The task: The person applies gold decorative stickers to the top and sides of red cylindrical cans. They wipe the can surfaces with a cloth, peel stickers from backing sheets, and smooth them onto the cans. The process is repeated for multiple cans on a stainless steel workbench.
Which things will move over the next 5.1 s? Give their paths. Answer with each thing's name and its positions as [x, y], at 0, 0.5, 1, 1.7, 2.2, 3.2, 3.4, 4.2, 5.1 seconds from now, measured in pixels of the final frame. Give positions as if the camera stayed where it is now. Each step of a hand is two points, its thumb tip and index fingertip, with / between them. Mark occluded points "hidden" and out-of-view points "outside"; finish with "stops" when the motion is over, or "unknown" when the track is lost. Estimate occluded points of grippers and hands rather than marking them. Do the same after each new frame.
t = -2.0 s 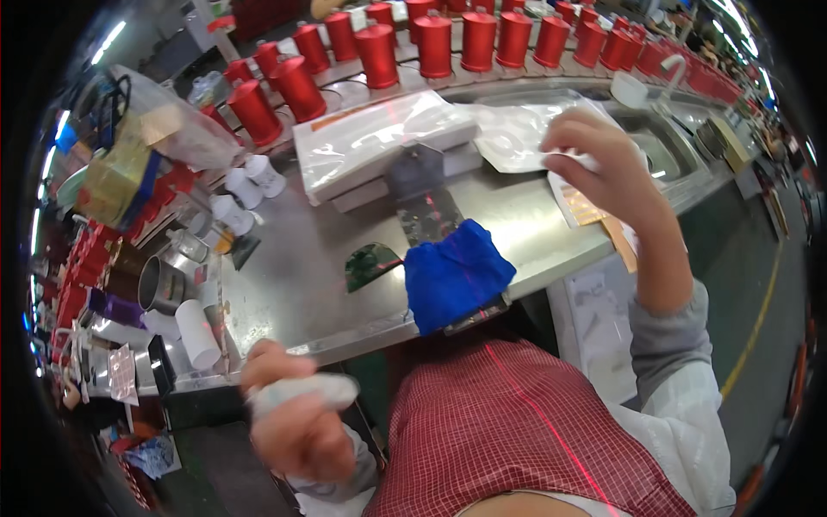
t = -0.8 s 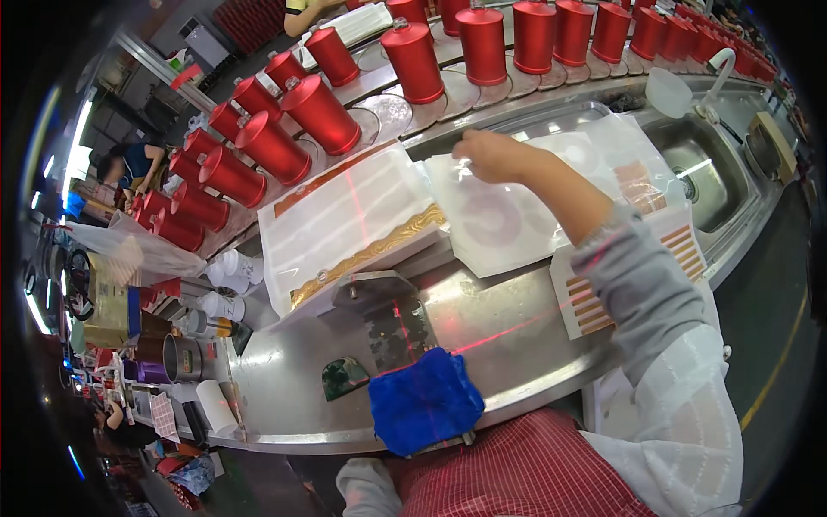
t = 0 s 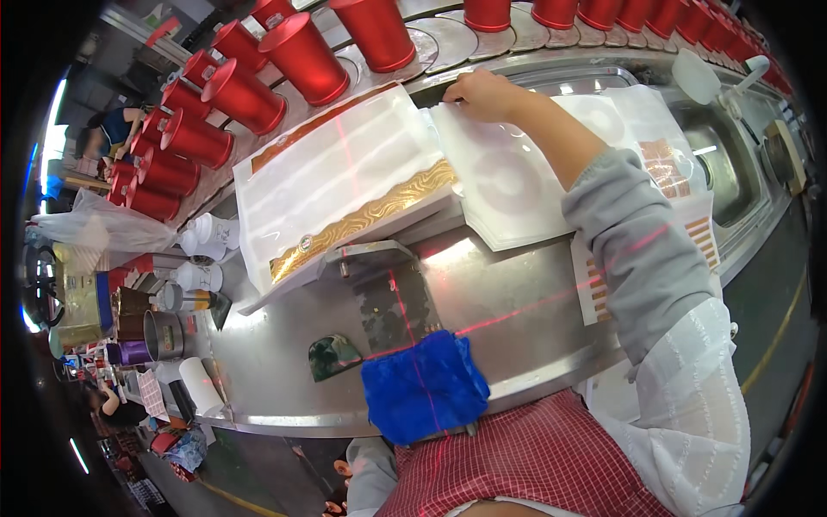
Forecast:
translucent white cover sheet: [523, 171] [545, 168] [615, 171] [710, 180] [656, 352] hidden hidden hidden hidden
left hand: [370, 421]/[371, 421] [365, 419]/[366, 419] [366, 399]/[366, 398] [355, 415]/[355, 414] [344, 407]/[343, 405] [397, 392]/[393, 386] [409, 392]/[408, 387] [368, 357]/[367, 346] [379, 375]/[365, 377]
right hand: [464, 104]/[449, 100] [528, 102]/[520, 94] [613, 115]/[625, 115] [743, 207]/[735, 175] [682, 361]/[681, 353] [581, 329]/[583, 325] [558, 313]/[560, 310] [544, 300]/[545, 295] [463, 457]/[438, 450]

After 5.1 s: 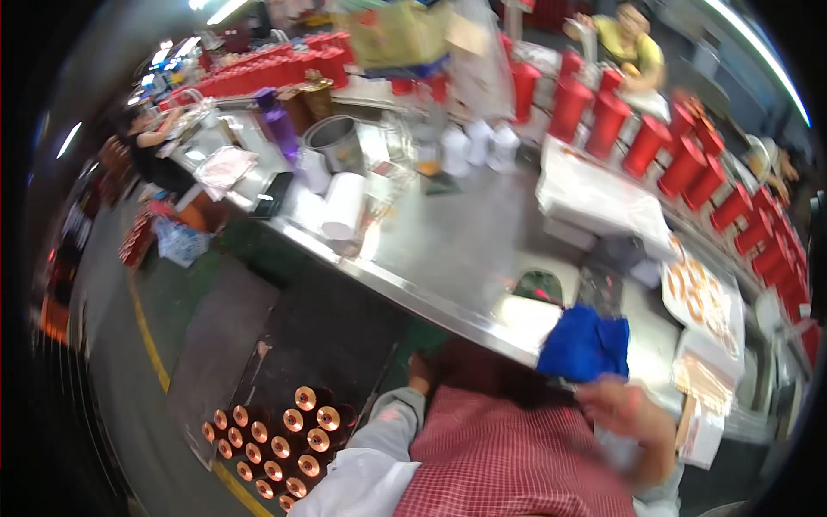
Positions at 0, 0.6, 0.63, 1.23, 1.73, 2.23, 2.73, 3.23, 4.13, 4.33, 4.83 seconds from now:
dark green squeegee: [539, 288] [521, 296] [521, 298] hidden hidden hidden hidden hidden hidden hidden hidden
red cylindrical can: hidden [593, 120] [593, 120] [627, 142] [654, 147] [599, 189] [528, 239] [544, 247] [533, 280] [522, 281] [493, 291]
left hand: [439, 357]/[419, 351] [439, 402]/[435, 394] [442, 403]/[438, 394] [504, 281]/[508, 278] [490, 273]/[494, 271] [611, 235]/[564, 142] [497, 188]/[529, 201] [564, 278]/[502, 222] [536, 296]/[509, 230] [535, 299]/[491, 231] [509, 308]/[459, 235]
right hand: [586, 415]/[581, 397] [531, 307]/[527, 286] [533, 307]/[525, 285] [643, 117]/[643, 114] [663, 127]/[670, 129] [602, 165]/[609, 158] [553, 228]/[545, 212] [545, 301]/[567, 230] [692, 320]/[686, 303] [716, 318]/[714, 307] [710, 300]/[715, 295]

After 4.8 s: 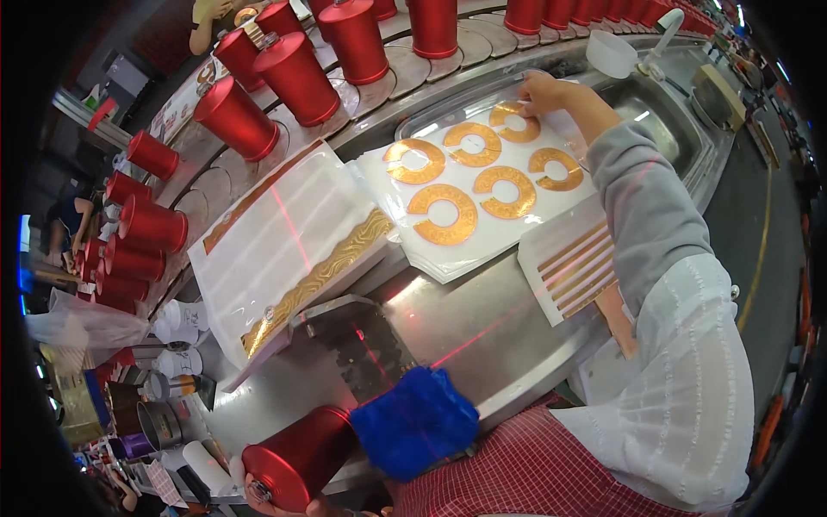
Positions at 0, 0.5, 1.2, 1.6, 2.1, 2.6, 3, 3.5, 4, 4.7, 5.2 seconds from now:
gold ring sticker: [514, 123] [538, 94] outside [271, 501] [267, 497] stops
left hand: [306, 507]/[238, 475] [356, 474]/[271, 461] [311, 506]/[264, 453] [286, 480]/[253, 442] [298, 480]/[251, 440] [298, 481]/[249, 440] [290, 483]/[247, 443] [285, 481]/[248, 441] [285, 481]/[246, 442] [286, 480]/[248, 441] [280, 473]/[249, 445]
right hand: [523, 116]/[525, 103] [543, 78]/[544, 76] [294, 465]/[308, 455] [298, 434]/[303, 425] [300, 448]/[302, 427] [299, 459]/[281, 415] [300, 462]/[281, 411] unknown

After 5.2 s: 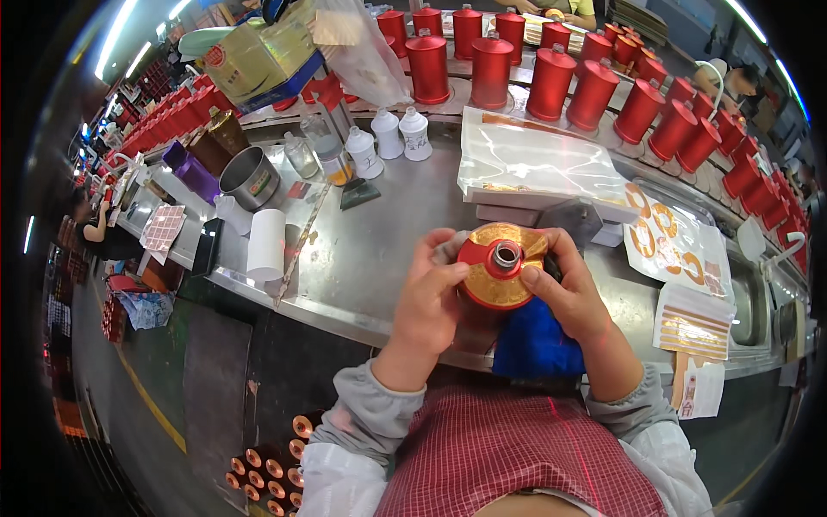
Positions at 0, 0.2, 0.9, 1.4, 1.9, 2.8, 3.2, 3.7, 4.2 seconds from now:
left hand: [468, 277]/[452, 238] [501, 318]/[493, 291] [528, 322]/[533, 298] [505, 311]/[494, 281] [514, 316]/[512, 297] [514, 322]/[513, 298] [523, 324]/[491, 280] [507, 278]/[457, 232] [497, 286]/[452, 226]
right hand: [524, 270]/[524, 244] [521, 269]/[524, 245] [529, 263]/[520, 238] [528, 276]/[531, 250] [528, 268]/[526, 236] [534, 268]/[532, 239] [533, 278]/[537, 250] [526, 238]/[523, 225] [516, 225]/[510, 226]

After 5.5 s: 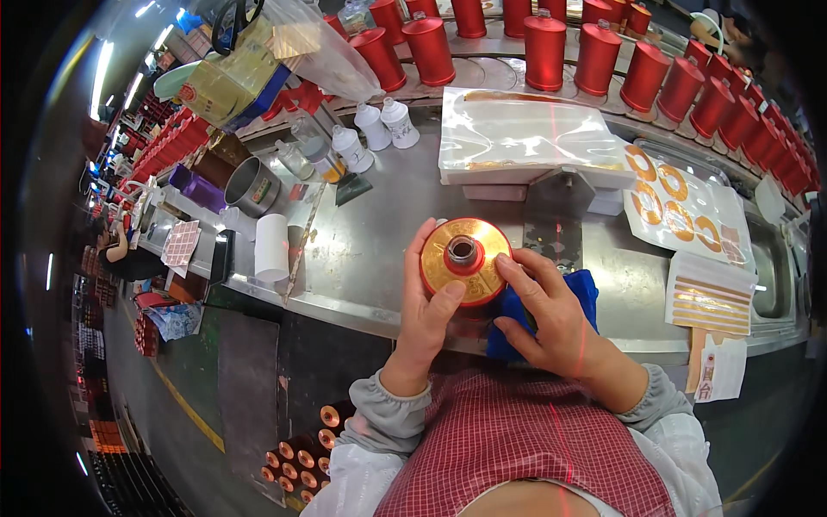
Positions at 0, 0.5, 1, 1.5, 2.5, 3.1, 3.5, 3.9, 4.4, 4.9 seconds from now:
dark green squeegee: hidden hidden [530, 287] [529, 286] [550, 289] [487, 286] [543, 268] [507, 200] [506, 222] [506, 221]
left hand: [458, 281]/[431, 222] [456, 280]/[432, 222] [448, 278]/[441, 224] [440, 289]/[428, 240] [478, 291]/[429, 232] [461, 296]/[436, 221] [465, 298]/[426, 221] [487, 306]/[428, 223] [478, 313]/[464, 290] [455, 296]/[425, 239]
right hand: [503, 322]/[500, 259] [503, 322]/[499, 259] [518, 308]/[482, 281] [519, 309]/[483, 281] [545, 287]/[550, 265] [517, 305]/[509, 297] [536, 290]/[536, 269] [506, 207]/[512, 186] [496, 206]/[503, 181] [499, 205]/[508, 177]

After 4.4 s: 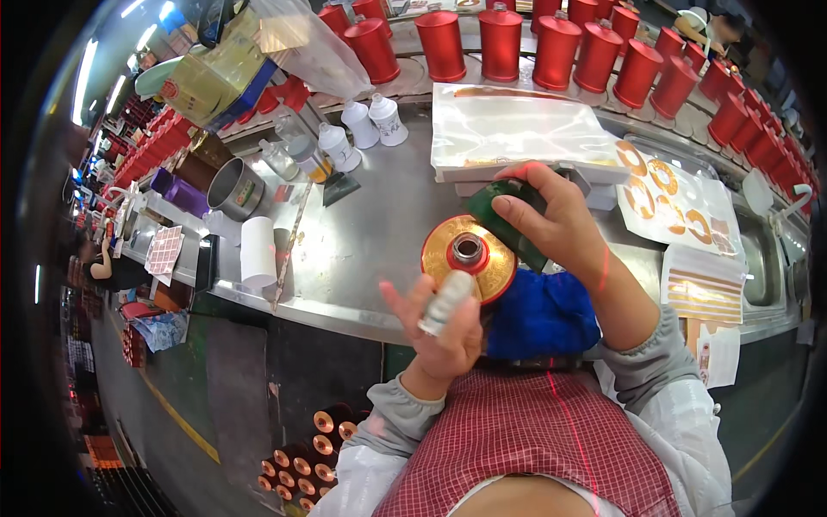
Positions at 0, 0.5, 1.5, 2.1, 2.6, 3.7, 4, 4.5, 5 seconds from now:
dark green squeegee: [507, 220] [506, 219] [497, 206] [479, 212] [494, 184] [476, 216] [483, 189] [475, 219] [469, 188]
left hand: [481, 314]/[467, 291] [457, 297]/[424, 240] [481, 312]/[423, 234] [481, 305]/[441, 233] [475, 310]/[450, 230] [480, 298]/[448, 233] [479, 300]/[455, 232] [469, 294]/[439, 229] [477, 297]/[459, 231]
right hand: [496, 204]/[502, 179] [500, 203]/[507, 174] [493, 203]/[488, 167] [477, 207]/[473, 174] [483, 194]/[480, 163] [479, 204]/[475, 172] [477, 207]/[468, 174] [478, 210]/[468, 177] [465, 211]/[446, 181]

